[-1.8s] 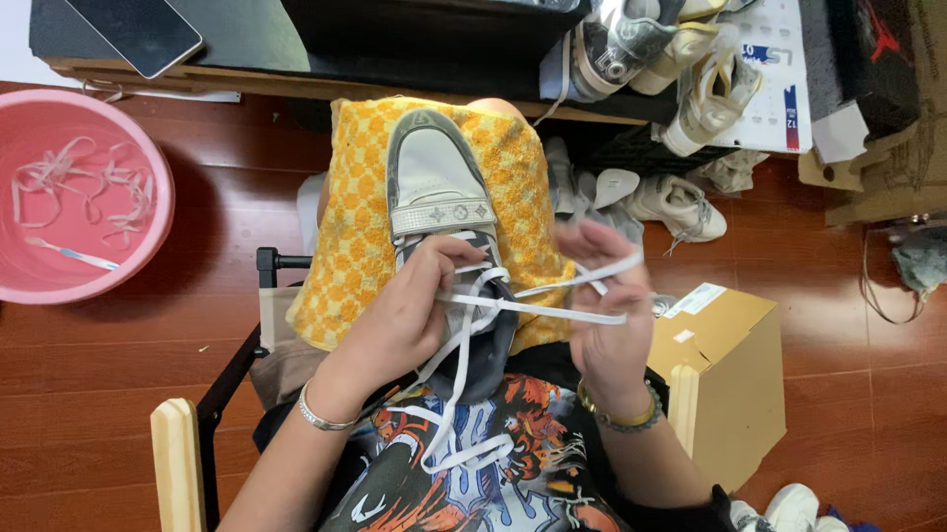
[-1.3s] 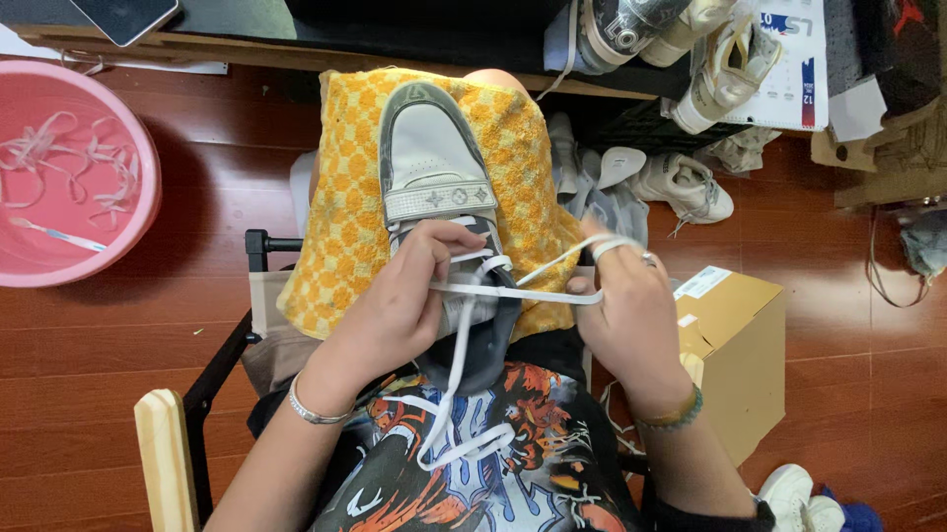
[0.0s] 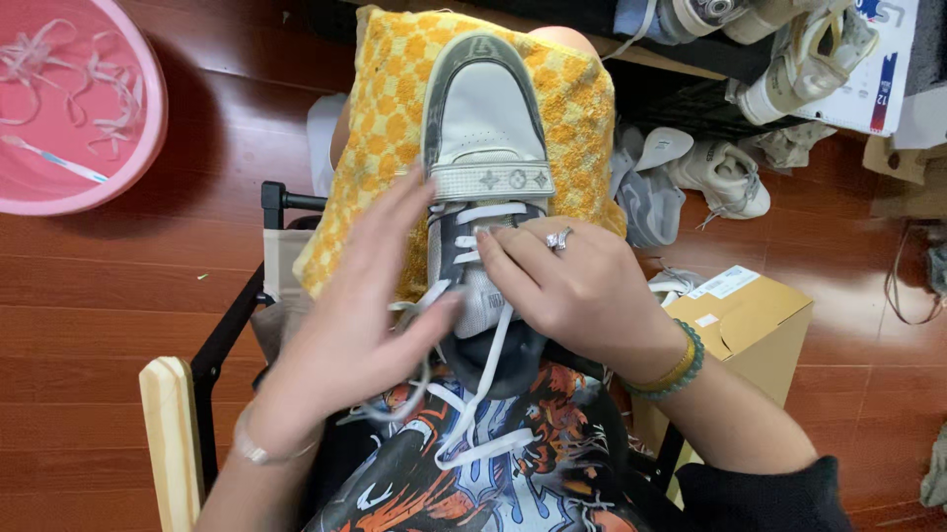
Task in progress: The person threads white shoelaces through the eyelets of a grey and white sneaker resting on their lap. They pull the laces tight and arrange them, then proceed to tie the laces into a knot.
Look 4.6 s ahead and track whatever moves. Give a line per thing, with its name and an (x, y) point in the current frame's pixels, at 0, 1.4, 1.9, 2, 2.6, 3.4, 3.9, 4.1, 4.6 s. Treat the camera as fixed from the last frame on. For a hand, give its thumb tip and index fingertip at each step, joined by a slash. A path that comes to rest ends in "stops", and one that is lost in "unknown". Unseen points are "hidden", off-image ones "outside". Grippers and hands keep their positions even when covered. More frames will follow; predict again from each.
white shoelace: (496, 318) (493, 305) (481, 291) (480, 294) (481, 296) (477, 295) (487, 296) (486, 300) (477, 286)
left hand: (447, 296)/(431, 189) (452, 287)/(407, 253) (421, 272)/(419, 253) (417, 268)/(417, 252) (434, 273)/(429, 254) (435, 288)/(428, 261) (432, 290)/(420, 264) (432, 292)/(422, 261) (440, 295)/(439, 267)
right hand: (513, 274)/(489, 236) (463, 244)/(459, 219) (483, 285)/(451, 265) (485, 283)/(450, 265) (486, 287)/(452, 260) (485, 304)/(447, 267) (463, 324)/(454, 282) (460, 339)/(467, 306) (471, 412)/(452, 351)

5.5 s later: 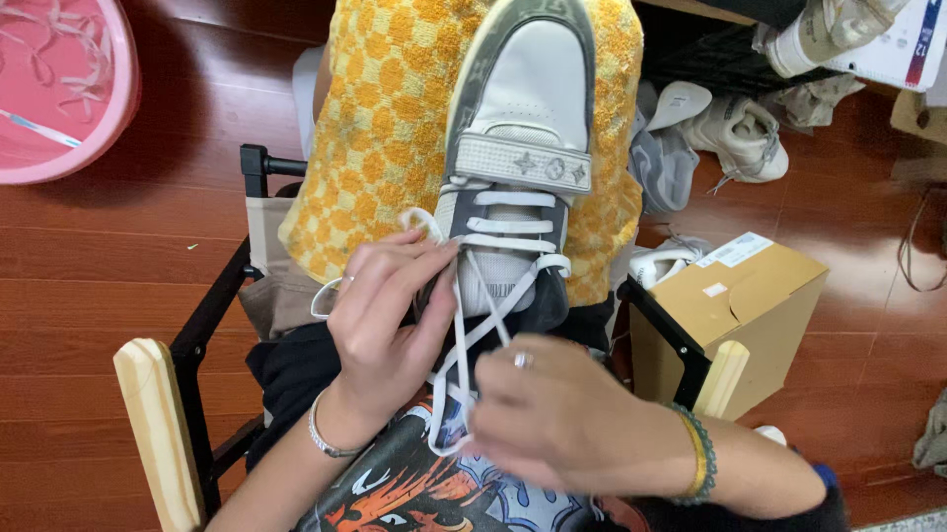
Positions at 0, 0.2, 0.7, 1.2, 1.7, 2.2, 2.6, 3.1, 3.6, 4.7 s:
grey and white sneaker: (513, 189) (511, 191) (499, 174) (496, 178) (500, 174) (499, 162) (499, 171) (495, 168) (499, 166) (492, 183)
white shoelace: (482, 318) (483, 324) (483, 313) (486, 317) (472, 327) (501, 317) (525, 309) (528, 294) (528, 295) (512, 316)
left hand: (452, 271)/(451, 245) (447, 278)/(446, 253) (444, 269)/(442, 237) (444, 271)/(438, 241) (437, 267)/(413, 217) (429, 256)/(408, 202) (499, 273)/(517, 249) (522, 275)/(527, 254) (517, 279)/(526, 252) (509, 315)/(491, 291)
right hand: (468, 458)/(490, 428) (512, 505)/(524, 457) (494, 503)/(535, 479) (499, 380)/(517, 337) (466, 299)/(480, 298) unknown

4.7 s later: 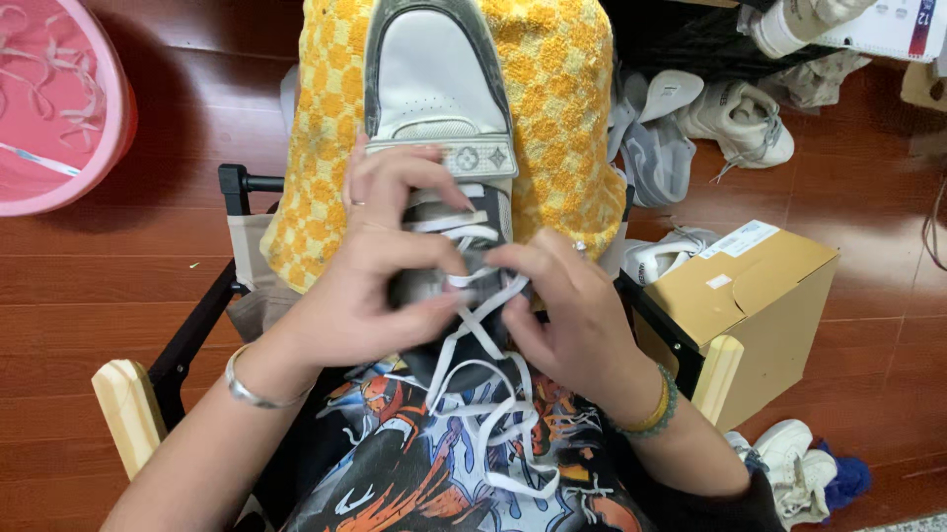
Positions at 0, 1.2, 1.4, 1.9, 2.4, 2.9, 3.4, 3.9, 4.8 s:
grey and white sneaker: (442, 185) (414, 206) (389, 205) (429, 199) (441, 188) (442, 184) (468, 195) (461, 194) (463, 182)
white shoelace: (473, 316) (502, 307) (495, 306) (468, 312) (474, 303) (468, 301) (508, 310) (478, 294) (505, 305)
left hand: (465, 315)/(448, 292) (495, 412)/(456, 370) (507, 395)/(497, 381) (517, 437)/(493, 402) (487, 374)/(441, 363) (461, 522)/(427, 494) (497, 297)/(494, 285) (433, 522)/(410, 502) (482, 271)/(492, 259)
right hand: (511, 294)/(497, 249) (531, 280)/(533, 230) (511, 290)/(508, 224) (500, 289)/(522, 209) (497, 270)/(524, 184) (501, 264)/(531, 177) (514, 267)/(546, 185) (510, 252)/(534, 185) (509, 227)/(539, 147)

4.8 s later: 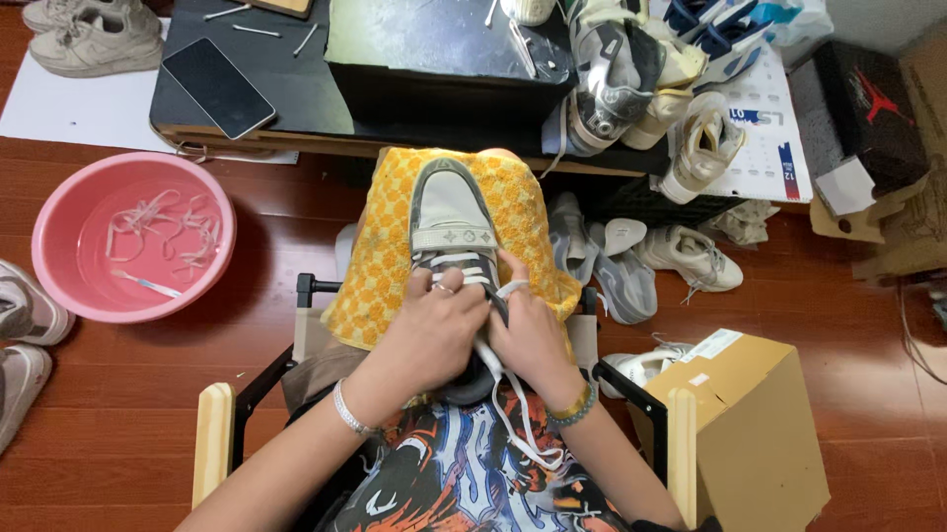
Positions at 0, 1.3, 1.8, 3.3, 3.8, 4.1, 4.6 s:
white shoelace: (488, 352) (468, 310) (460, 310) (472, 286) (478, 280) (478, 272) (467, 276)
left hand: (470, 326)/(476, 318) (448, 312)/(468, 236) (446, 279)/(453, 253) (452, 285)/(448, 275) (438, 294)/(433, 270) (436, 298)/(437, 277) (438, 303)/(449, 293)
right hand: (492, 306)/(507, 249) (477, 279)/(477, 266) (479, 263)/(487, 240) (482, 263)/(484, 254) (481, 271)/(470, 274) (468, 263)/(465, 268) (474, 292)/(470, 282)

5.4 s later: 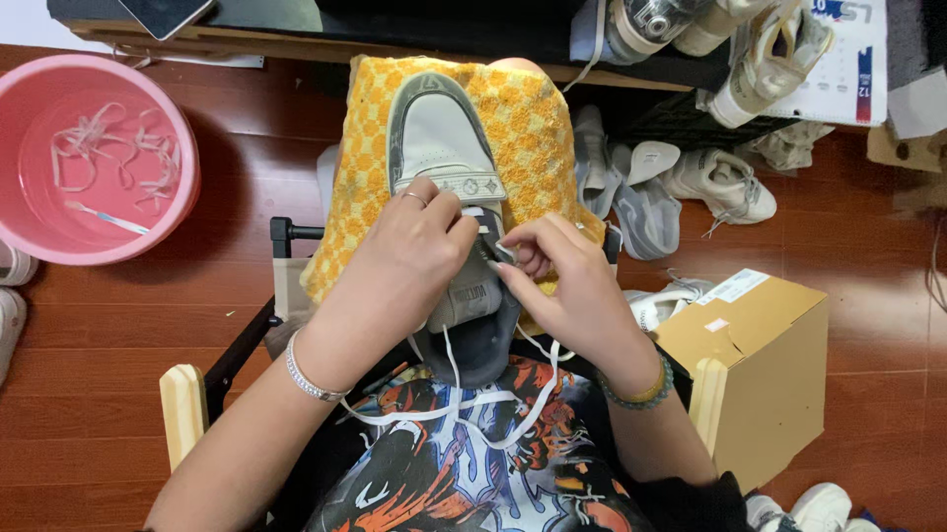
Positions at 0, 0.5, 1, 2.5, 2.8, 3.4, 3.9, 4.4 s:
white shoelace: (451, 347) (459, 342) (464, 344) (467, 278) (456, 284) (440, 274) (461, 304) (462, 302)
left hand: (448, 250)/(456, 235) (463, 283)/(485, 234) (462, 284)/(482, 236) (477, 295)/(484, 233) (489, 269)/(507, 220) (468, 278)/(464, 244) (468, 276)/(462, 254) (476, 304)/(488, 246)
right hand: (500, 271)/(507, 242) (510, 262)/(527, 233) (513, 262)/(528, 239) (493, 272)/(493, 258) (455, 327)/(456, 318) (494, 259)/(483, 248) (470, 288)/(478, 260) (487, 266)/(477, 259)

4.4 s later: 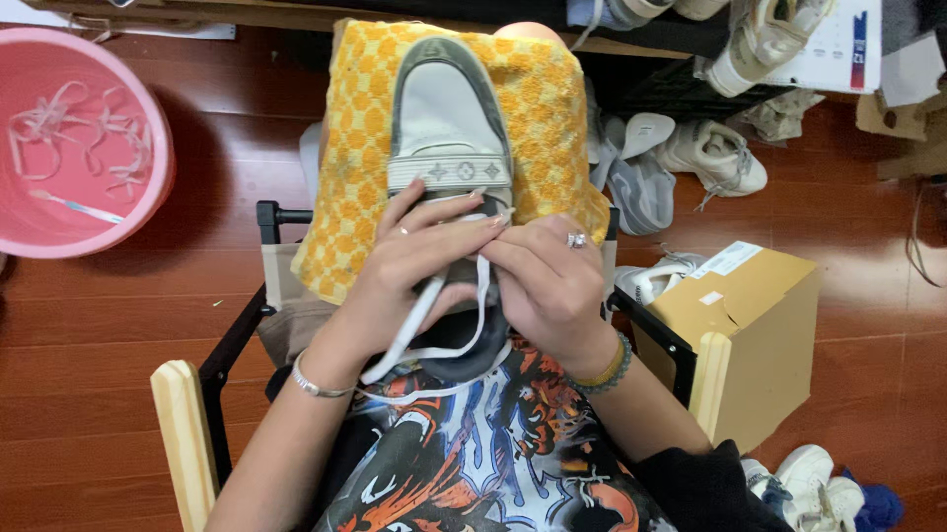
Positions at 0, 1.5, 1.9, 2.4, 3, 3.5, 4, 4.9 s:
white shoelace: (471, 288) (450, 318) (443, 304) (439, 308) (476, 301) (465, 295) (476, 302) (445, 274)
left hand: (483, 289)/(495, 229) (444, 267)/(462, 171) (454, 260)/(463, 173) (476, 280)/(476, 195) (479, 263)/(484, 214) (490, 279)/(485, 274) (472, 289)/(486, 226) (374, 294)/(365, 305)
right hand: (494, 250)/(485, 243) (449, 231)/(449, 222) (445, 261)/(455, 258) (444, 359)/(457, 304) (518, 293)/(523, 271) (498, 274)/(520, 236) (466, 355)/(463, 350) (482, 255)/(508, 226)

